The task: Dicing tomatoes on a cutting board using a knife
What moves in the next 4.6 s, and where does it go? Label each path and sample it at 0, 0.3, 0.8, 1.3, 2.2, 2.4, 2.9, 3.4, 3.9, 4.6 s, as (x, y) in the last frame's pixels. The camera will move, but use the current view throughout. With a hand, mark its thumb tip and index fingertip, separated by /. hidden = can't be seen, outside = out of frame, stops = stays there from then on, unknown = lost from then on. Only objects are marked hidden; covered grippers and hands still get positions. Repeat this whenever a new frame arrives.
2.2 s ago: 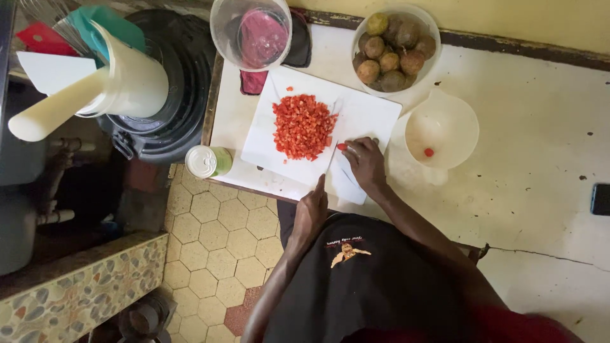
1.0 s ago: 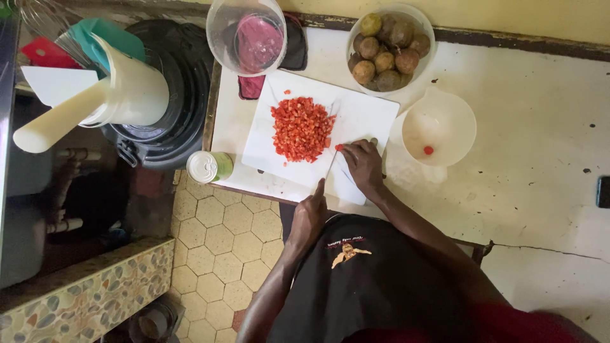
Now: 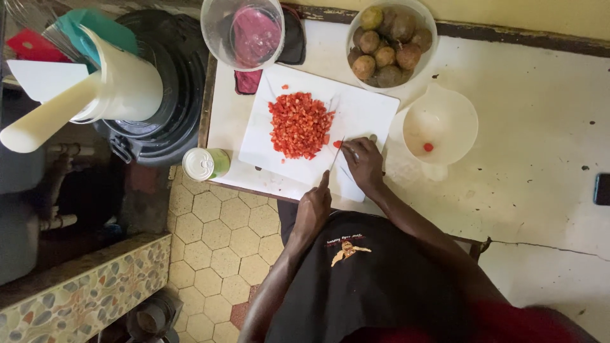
kitchen knife: (333, 163) (329, 170) (333, 163) (299, 150) (325, 143) (325, 138) (328, 136) (316, 146) (315, 157) (330, 161)
small red tomato piece: (428, 147) (428, 147) (428, 147) (428, 147) hidden hidden hidden (378, 134) (338, 140) (339, 141)
left hand: (326, 193)/(327, 172) (323, 199)/(325, 179) (323, 195)/(327, 172) (304, 178)/(299, 156) (320, 176)/(317, 156) (321, 170)/(317, 149) (323, 168)/(322, 148) (314, 180)/(311, 159) (312, 188)/(310, 169) (325, 187)/(325, 167)
right hand: (341, 147)/(342, 144) (342, 146)/(343, 144) (355, 141)/(356, 135) (353, 142)/(356, 135) (427, 138)/(426, 132) (419, 150)/(419, 151) (412, 149)/(419, 152) (372, 153)/(375, 143) (337, 151)/(337, 147) (338, 143)/(338, 138)

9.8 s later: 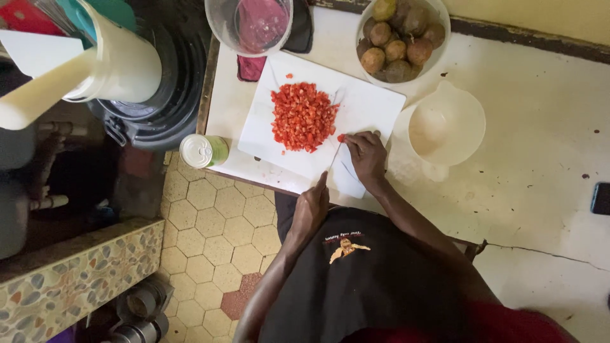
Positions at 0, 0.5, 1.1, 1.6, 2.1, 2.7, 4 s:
kitchen knife: (331, 164) (331, 162) (332, 164) (336, 165) (319, 154) (334, 159) (328, 161)
left hand: (325, 191)/(326, 171) (325, 187)/(328, 168) (327, 190)/(329, 173) (329, 191)/(333, 172) (316, 181)/(314, 162) (329, 185)/(331, 166) (324, 188)/(324, 169)
right hand: (344, 138)/(344, 137) (345, 138)/(344, 136) (344, 138)/(344, 135) (330, 134)/(333, 125) (343, 142)/(343, 137) (347, 139)/(348, 138) (336, 143)/(341, 137)

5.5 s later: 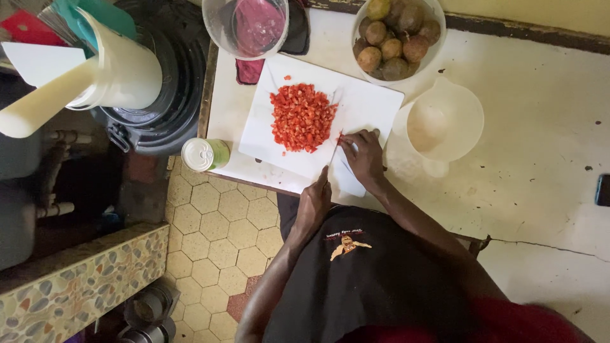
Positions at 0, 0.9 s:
left hand: (328, 186)/(328, 167) (316, 179)/(316, 159)
right hand: (338, 141)/(342, 139) (366, 146)/(377, 134)

